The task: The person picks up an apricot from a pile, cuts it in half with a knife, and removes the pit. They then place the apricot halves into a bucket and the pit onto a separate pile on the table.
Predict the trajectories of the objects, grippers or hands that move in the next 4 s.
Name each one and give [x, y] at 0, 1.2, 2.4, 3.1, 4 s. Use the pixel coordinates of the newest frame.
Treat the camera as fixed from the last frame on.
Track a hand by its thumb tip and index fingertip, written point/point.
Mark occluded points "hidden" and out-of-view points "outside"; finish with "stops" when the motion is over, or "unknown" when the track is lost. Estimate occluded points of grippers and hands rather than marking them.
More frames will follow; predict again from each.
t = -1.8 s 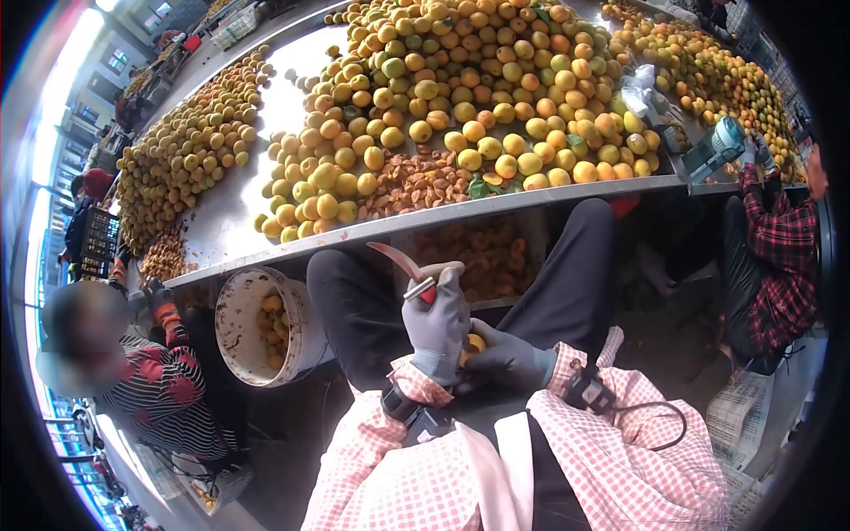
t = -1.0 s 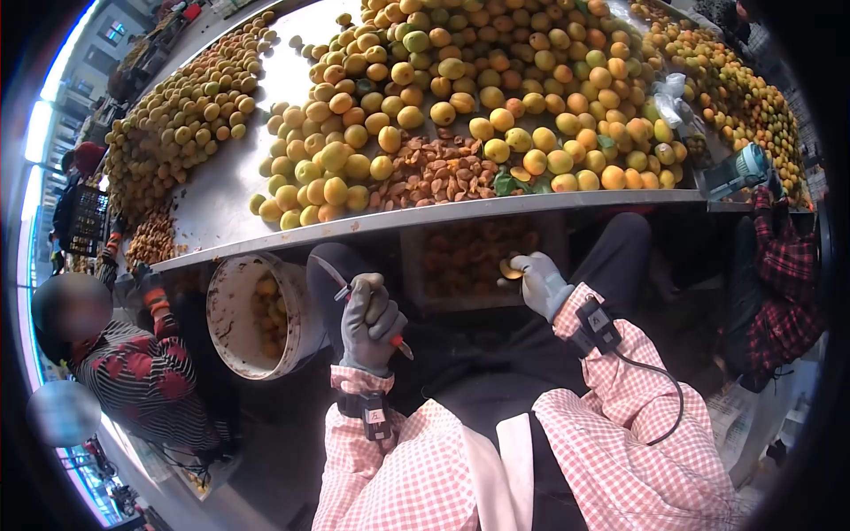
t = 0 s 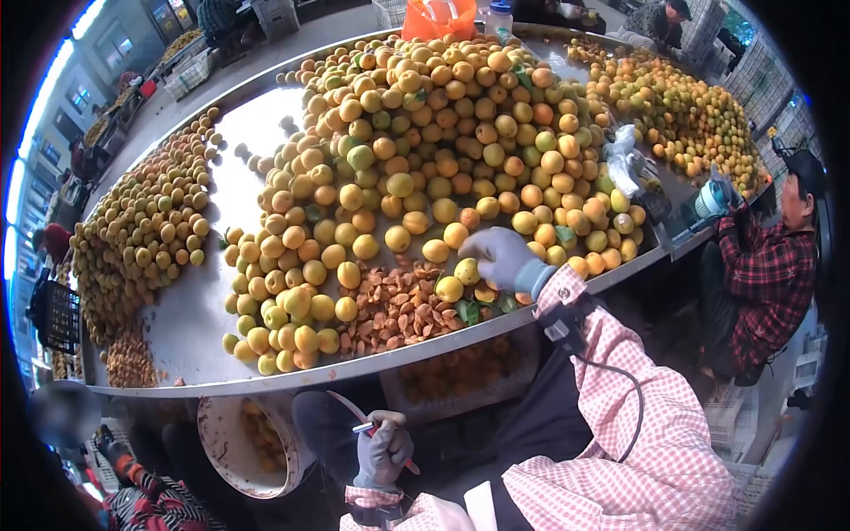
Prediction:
curved knife with red handle: [368, 423] [487, 424] [501, 457] [502, 446] [514, 435]
yellow apricot: [456, 235] [512, 419] [526, 454] [521, 455] [535, 438]
left hand: [388, 424]/[399, 423] [494, 446]/[486, 428] [500, 469]/[496, 452] [499, 465]/[494, 447] [527, 453]/[508, 426]
right hand: [473, 267]/[463, 242] [498, 438]/[488, 415] [519, 484]/[511, 447] [511, 469]/[518, 451] [527, 465]/[523, 432]

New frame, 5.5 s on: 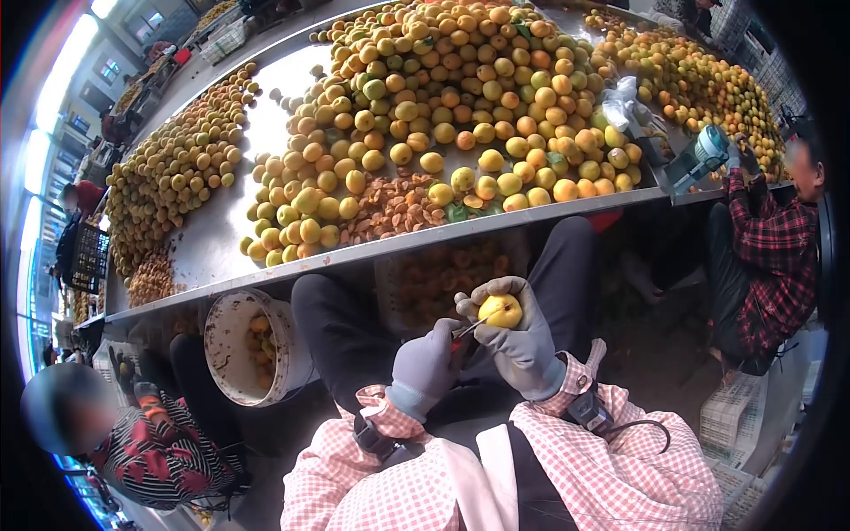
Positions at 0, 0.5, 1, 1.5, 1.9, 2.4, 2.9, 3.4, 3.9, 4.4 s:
curved knife with red handle: [466, 331] [466, 320] [462, 313] [454, 314] [450, 312] [446, 305] [443, 306] [444, 309] [444, 305] [458, 322]
yellow apricot: [499, 312] [492, 290] [486, 293] [477, 297] [468, 297] [460, 291] [459, 293] [460, 295] [477, 317] [472, 334]
left hand: [465, 343]/[454, 327] [477, 337]/[456, 329] [466, 327]/[448, 319] [457, 329]/[439, 320] [448, 331]/[435, 316] [448, 327]/[434, 316] [440, 318]/[430, 309] [446, 323]/[435, 314] [475, 330]/[455, 293] [482, 361]/[469, 295]
right hand: [479, 334]/[495, 291] [490, 306]/[482, 267] [492, 302]/[473, 273] [477, 306]/[472, 276] [466, 311]/[463, 279] [474, 299]/[457, 284] [472, 298]/[454, 289] [478, 288]/[461, 286] [487, 289]/[462, 306] [480, 291]/[452, 311]

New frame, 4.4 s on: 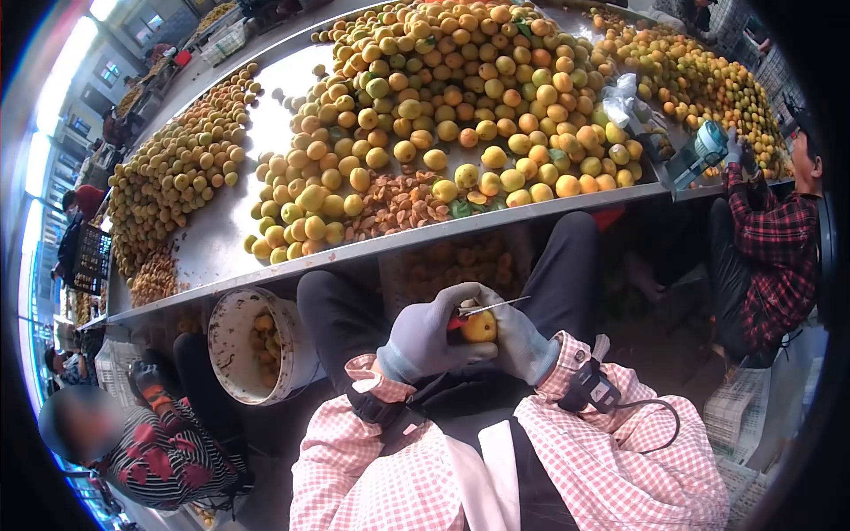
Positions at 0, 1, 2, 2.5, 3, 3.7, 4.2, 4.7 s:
curved knife with red handle: [465, 315] [422, 282] [434, 302] [407, 299] [401, 302] [371, 314] [373, 322] [389, 322]
yellow apricot: [478, 327] [472, 296] [467, 323] [477, 322] [470, 367] [462, 356] stops
left hand: [489, 354]/[475, 287] [433, 284]/[465, 273] [467, 312]/[464, 283] [440, 297]/[442, 278] [432, 310]/[450, 298] [386, 300]/[411, 295] [396, 317]/[424, 313] [410, 308]/[435, 312]
right hand: [486, 284]/[458, 305] [492, 248]/[478, 272] [484, 315]/[457, 296] [476, 327]/[463, 306] [465, 340]/[443, 356] [446, 368]/[441, 346] [445, 367]/[443, 350] [447, 370]/[442, 357]

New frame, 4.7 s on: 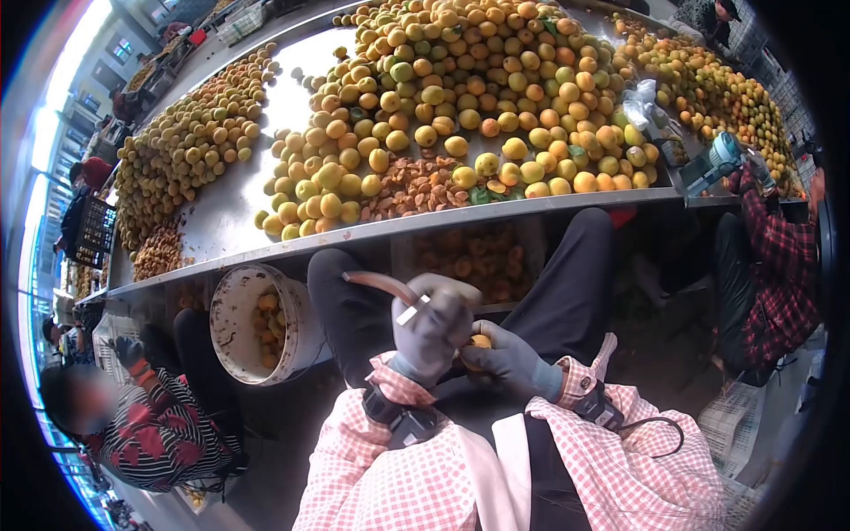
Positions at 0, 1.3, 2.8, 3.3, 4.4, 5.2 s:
curved knife with red handle: [413, 299] [430, 279] [379, 274] [401, 265] [428, 268] [473, 279]
yellow apricot with orange blush: [489, 127] [489, 127] [489, 127] [489, 127] [497, 252] [531, 270]
left hand: [437, 285]/[460, 292] [457, 269]/[480, 280] [391, 262]/[409, 270] [419, 260]/[433, 270] [451, 268]/[454, 276] [487, 303]/[485, 289]
right hand: [462, 354]/[457, 342] [473, 351]/[462, 336] [465, 219]/[455, 231] [436, 164]/[443, 146] [494, 226]/[476, 232] [529, 283]/[510, 252]

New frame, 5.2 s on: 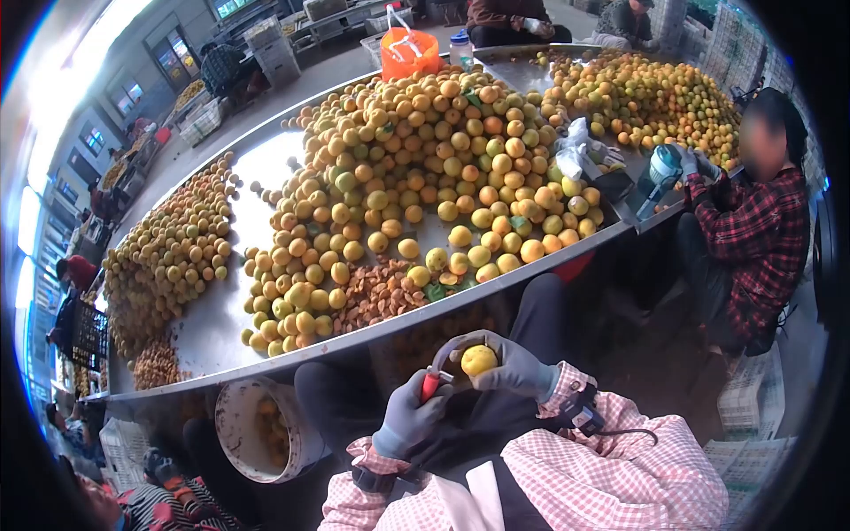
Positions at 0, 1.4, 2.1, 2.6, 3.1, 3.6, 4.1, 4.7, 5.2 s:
curved knife with red handle: [433, 376] [444, 422] [387, 377] [434, 408] [437, 416] [440, 411] [439, 398] [436, 388] [435, 380]
yellow apricot with orange blush: [478, 361] [462, 418] [485, 364] [472, 381] [465, 391] [464, 392] [459, 375] [458, 362] [455, 360]
left hand: [449, 393]/[446, 381] [446, 434]/[443, 419] [407, 393]/[411, 380] [447, 420]/[438, 397] [445, 426]/[436, 406] [441, 422]/[436, 402] [440, 411]/[436, 398] [440, 403]/[430, 396] [432, 396]/[421, 389]
right hand: [475, 375]/[458, 349] [452, 429]/[447, 407] [484, 368]/[471, 345] [467, 401]/[456, 364] [464, 416]/[452, 378] [463, 414]/[454, 379] [454, 390]/[437, 358] [470, 369]/[447, 339] [463, 363]/[447, 339]

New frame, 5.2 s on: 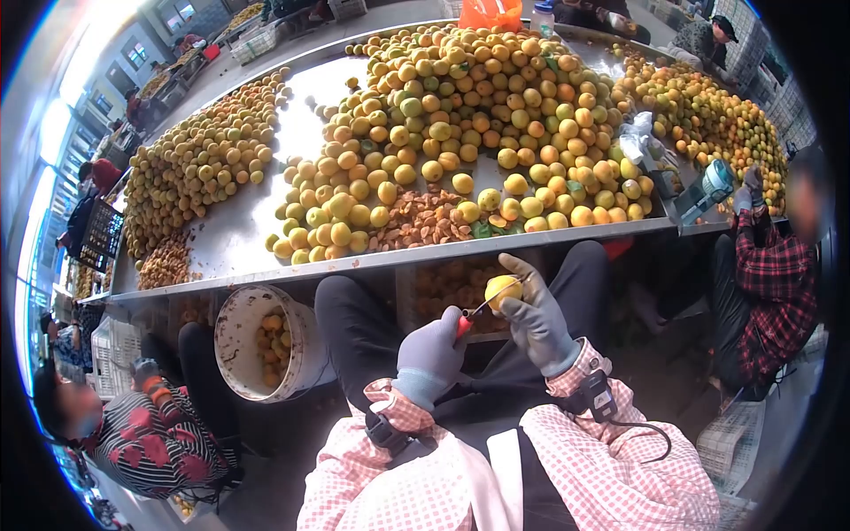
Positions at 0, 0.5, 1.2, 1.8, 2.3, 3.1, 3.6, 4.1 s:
curved knife with red handle: [471, 315] [468, 315] [465, 319] [465, 308] [481, 328] [482, 315] [462, 284] [480, 285]
yellow apricot with orange blush: [503, 293] [492, 300] [485, 301] [495, 323] [490, 340] [488, 330] [490, 305] [493, 309]
left hand: [464, 331]/[456, 321] [465, 330]/[453, 322] [461, 336]/[452, 328] [490, 337]/[474, 302] [502, 358]/[488, 295] [508, 351]/[483, 281] [487, 300]/[487, 286] [504, 310]/[489, 270]
right hand: [516, 294]/[499, 271] [505, 301]/[491, 283] [504, 297]/[484, 294] [506, 291]/[484, 310] [482, 320]/[474, 312] [480, 308]/[481, 309] [497, 294]/[501, 288] [503, 275]/[493, 285]

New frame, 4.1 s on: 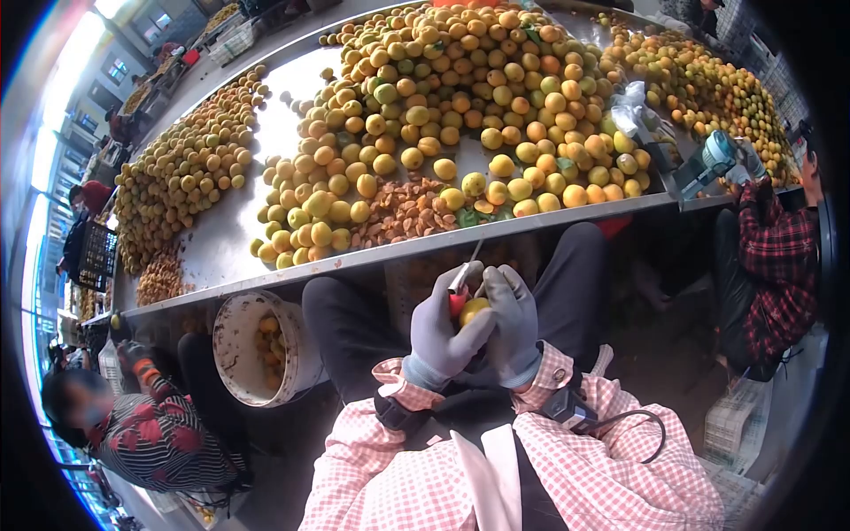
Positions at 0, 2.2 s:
left hand: [487, 312]/[469, 268] [517, 353]/[528, 297]
right hand: [482, 276]/[472, 287] [654, 327]/[644, 313]

